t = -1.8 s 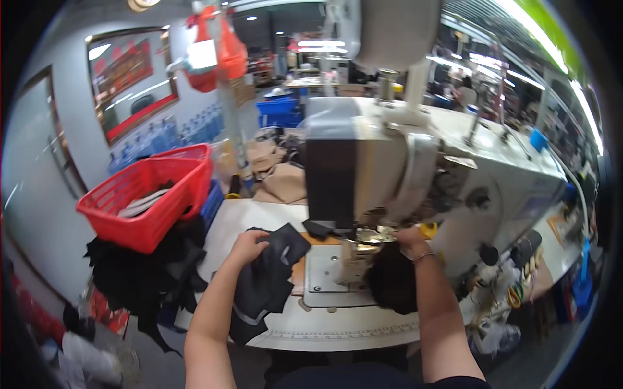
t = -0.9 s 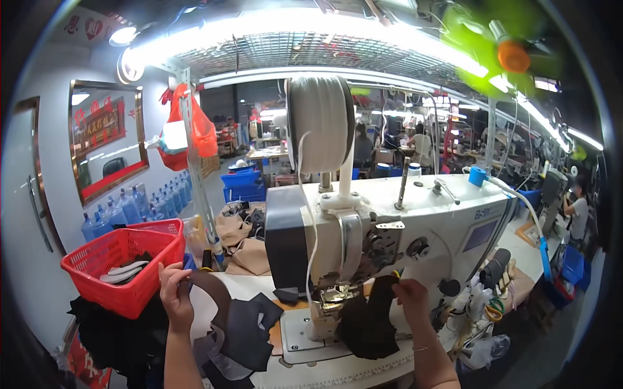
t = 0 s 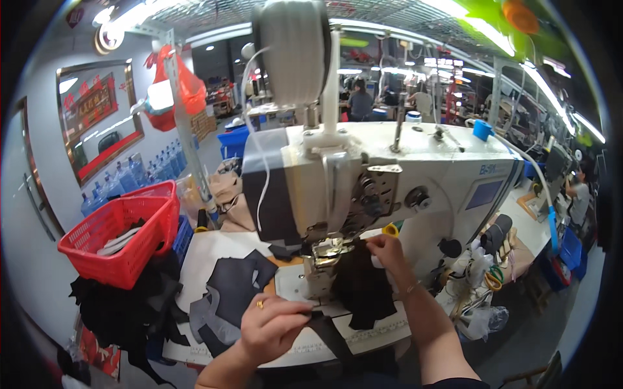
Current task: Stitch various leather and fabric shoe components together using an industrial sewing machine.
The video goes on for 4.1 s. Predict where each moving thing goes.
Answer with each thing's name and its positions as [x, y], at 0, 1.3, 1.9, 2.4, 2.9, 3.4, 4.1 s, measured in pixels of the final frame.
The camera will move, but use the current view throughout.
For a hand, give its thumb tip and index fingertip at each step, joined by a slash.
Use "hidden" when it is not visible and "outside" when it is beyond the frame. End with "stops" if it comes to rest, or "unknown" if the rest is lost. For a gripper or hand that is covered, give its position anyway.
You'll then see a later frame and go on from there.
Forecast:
black leather shoe panel: [329, 336] [281, 326] [295, 323] [304, 309] [299, 303] [299, 302] [300, 309]
left hand: [306, 318]/[304, 318] [280, 294]/[276, 288] [290, 292]/[288, 287] [302, 264]/[304, 265] [294, 262]/[296, 255] [301, 257]/[302, 248] [314, 341]/[307, 330]
right hand: [368, 245]/[369, 242] [291, 304]/[297, 293] [300, 301]/[305, 297] [314, 281]/[314, 284] [311, 276]/[312, 278] [310, 277]/[312, 279] [328, 322]/[334, 319]

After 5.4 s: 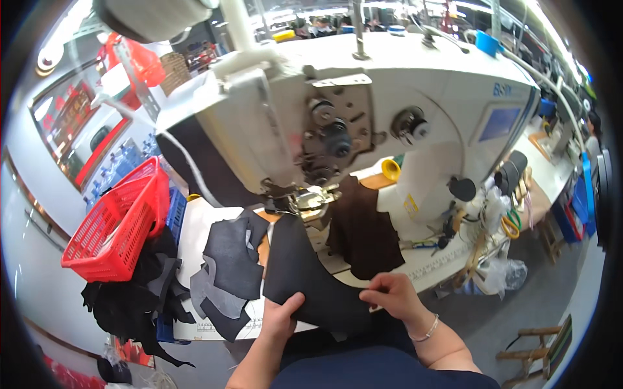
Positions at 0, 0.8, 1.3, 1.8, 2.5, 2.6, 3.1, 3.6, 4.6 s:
black leather shoe panel: [310, 277] [308, 273] [300, 260] [285, 254] [279, 249] [280, 251] [270, 233] [263, 223] [258, 211]
left hand: [302, 296]/[294, 270] [293, 270]/[291, 251] [280, 242]/[284, 229] [304, 282]/[305, 259] [305, 267]/[299, 253] [305, 271]/[299, 254] [287, 254]/[284, 237] [295, 241]/[300, 232] [289, 221]/[287, 221]
right hand: [362, 295]/[366, 295] [356, 275]/[361, 275] [336, 257]/[341, 259] [316, 255]/[321, 256] [323, 250]/[326, 252] [324, 251]/[326, 254] [310, 237]/[312, 242] [312, 229]/[309, 236] [337, 249]/[335, 255]

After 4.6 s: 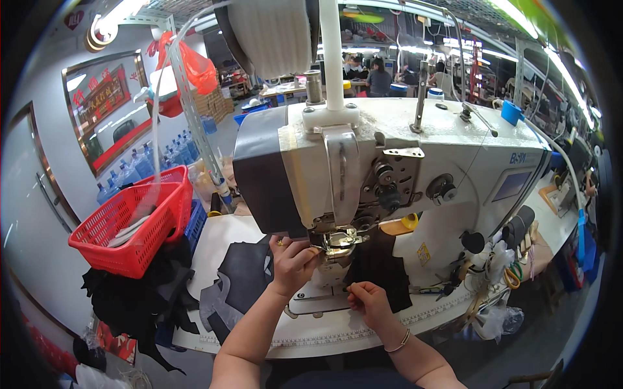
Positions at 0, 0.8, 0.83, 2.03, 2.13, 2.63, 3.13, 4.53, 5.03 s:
black leather shoe panel: [245, 272] [245, 272] [245, 272] [249, 285] [243, 283] [275, 333] [315, 325] [321, 289] [317, 289]
dark brown fabric lining piece: [382, 267] [389, 278] [387, 278] [365, 344] [362, 313] [345, 300] hidden hidden hidden
left hand: [317, 253]/[316, 253] [287, 151]/[287, 152] [285, 135]/[285, 138] [259, 250]/[261, 240] [249, 241]/[250, 236] [269, 297]/[266, 285] [299, 280]/[297, 274] [318, 249]/[319, 242] [321, 247]/[323, 232]
right hand: [354, 285]/[351, 290] [391, 254]/[399, 238] [391, 254]/[397, 239] [395, 300]/[393, 288] [383, 297]/[385, 281] [339, 267]/[341, 259] [318, 283]/[316, 279] [333, 261]/[332, 268] [333, 262]/[333, 267]

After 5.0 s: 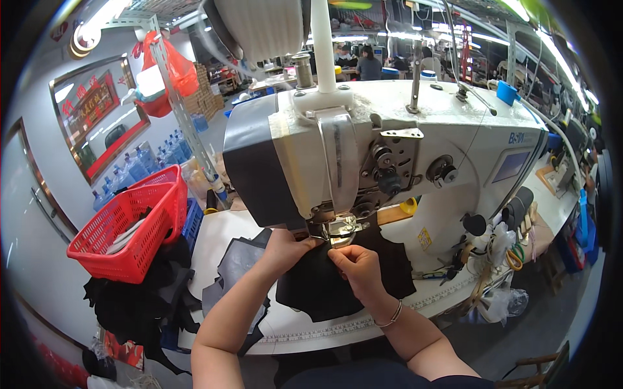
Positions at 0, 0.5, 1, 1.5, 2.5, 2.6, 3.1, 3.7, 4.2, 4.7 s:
black leather shoe panel: [316, 285] [332, 289] [336, 296] [336, 296] [328, 295] [328, 293] [325, 283] [308, 270] [305, 264] [299, 251]
left hand: [319, 238]/[320, 224] [290, 293]/[306, 282] [334, 320]/[330, 308] [332, 319]/[328, 307] [322, 305]/[314, 286] [322, 300]/[313, 280] [308, 271]/[307, 259] [259, 253]/[294, 241] [325, 283]/[319, 271] [330, 285]/[302, 253]
right hand: [332, 254]/[333, 259] [358, 307]/[358, 300] [371, 314]/[373, 309] [371, 312]/[374, 312] [379, 311]/[383, 309] [377, 306]/[381, 304] [361, 286]/[364, 287] [342, 269]/[343, 272] [343, 268]/[344, 272] [334, 255]/[334, 261]

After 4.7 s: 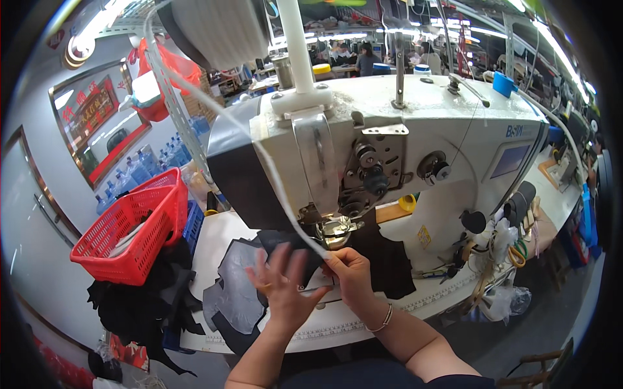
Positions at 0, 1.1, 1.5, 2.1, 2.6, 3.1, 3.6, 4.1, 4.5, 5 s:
black leather shoe panel: [290, 251] [269, 237] [268, 241] [269, 227] [269, 221] [275, 224] stops
dark brown fabric lining piece: [386, 258] [386, 258] [386, 258] [386, 258] [375, 262] [377, 261] [374, 265] [364, 282] [357, 318] [299, 337]
black leather panel with grey backing: [238, 285] [238, 285] [238, 285] [238, 285] [238, 285] [238, 285] [230, 285] [227, 286] [226, 282] [230, 280]
left hand: [325, 284]/[295, 252] [303, 243]/[308, 240] [303, 243]/[307, 242] [275, 172]/[271, 167] [303, 240]/[302, 230] [256, 259]/[261, 245] [267, 255]/[267, 251] [260, 248]/[258, 244] [268, 312]/[254, 305] [249, 302]/[245, 305]
right hand: [328, 254]/[328, 260] [344, 262]/[341, 266] [347, 270]/[344, 275] [393, 244]/[391, 246] [365, 220]/[371, 215] [369, 215]/[373, 214] [372, 208]/[380, 206] [393, 270]/[385, 264] [357, 307]/[352, 303] [303, 338]/[301, 329]

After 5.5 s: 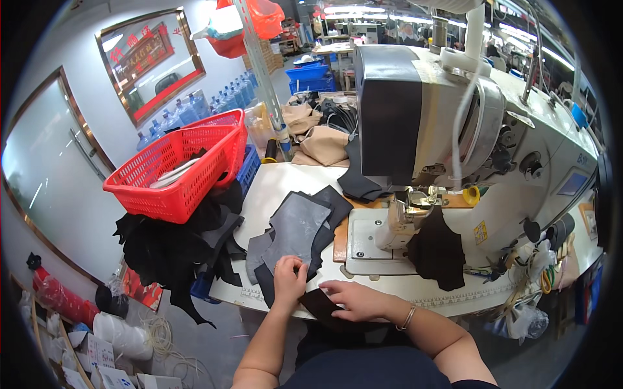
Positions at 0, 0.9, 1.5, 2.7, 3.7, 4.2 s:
dark brown fabric lining piece: [336, 311] [331, 313] [334, 314] [388, 284] [326, 293] [384, 274]
black leather panel with grey backing: [295, 231] [345, 215] [300, 181] [282, 249] [375, 335] [291, 233]
left hand: [306, 266]/[301, 267] [300, 245]/[291, 202] [258, 129]/[255, 130] [283, 265]/[287, 249] [318, 232]/[316, 229] [243, 182]/[238, 178]
right hand: [337, 317]/[334, 308] [317, 299]/[316, 286] [315, 298]/[312, 282] [389, 271]/[385, 260] [316, 262]/[311, 249] [374, 243]/[373, 231]

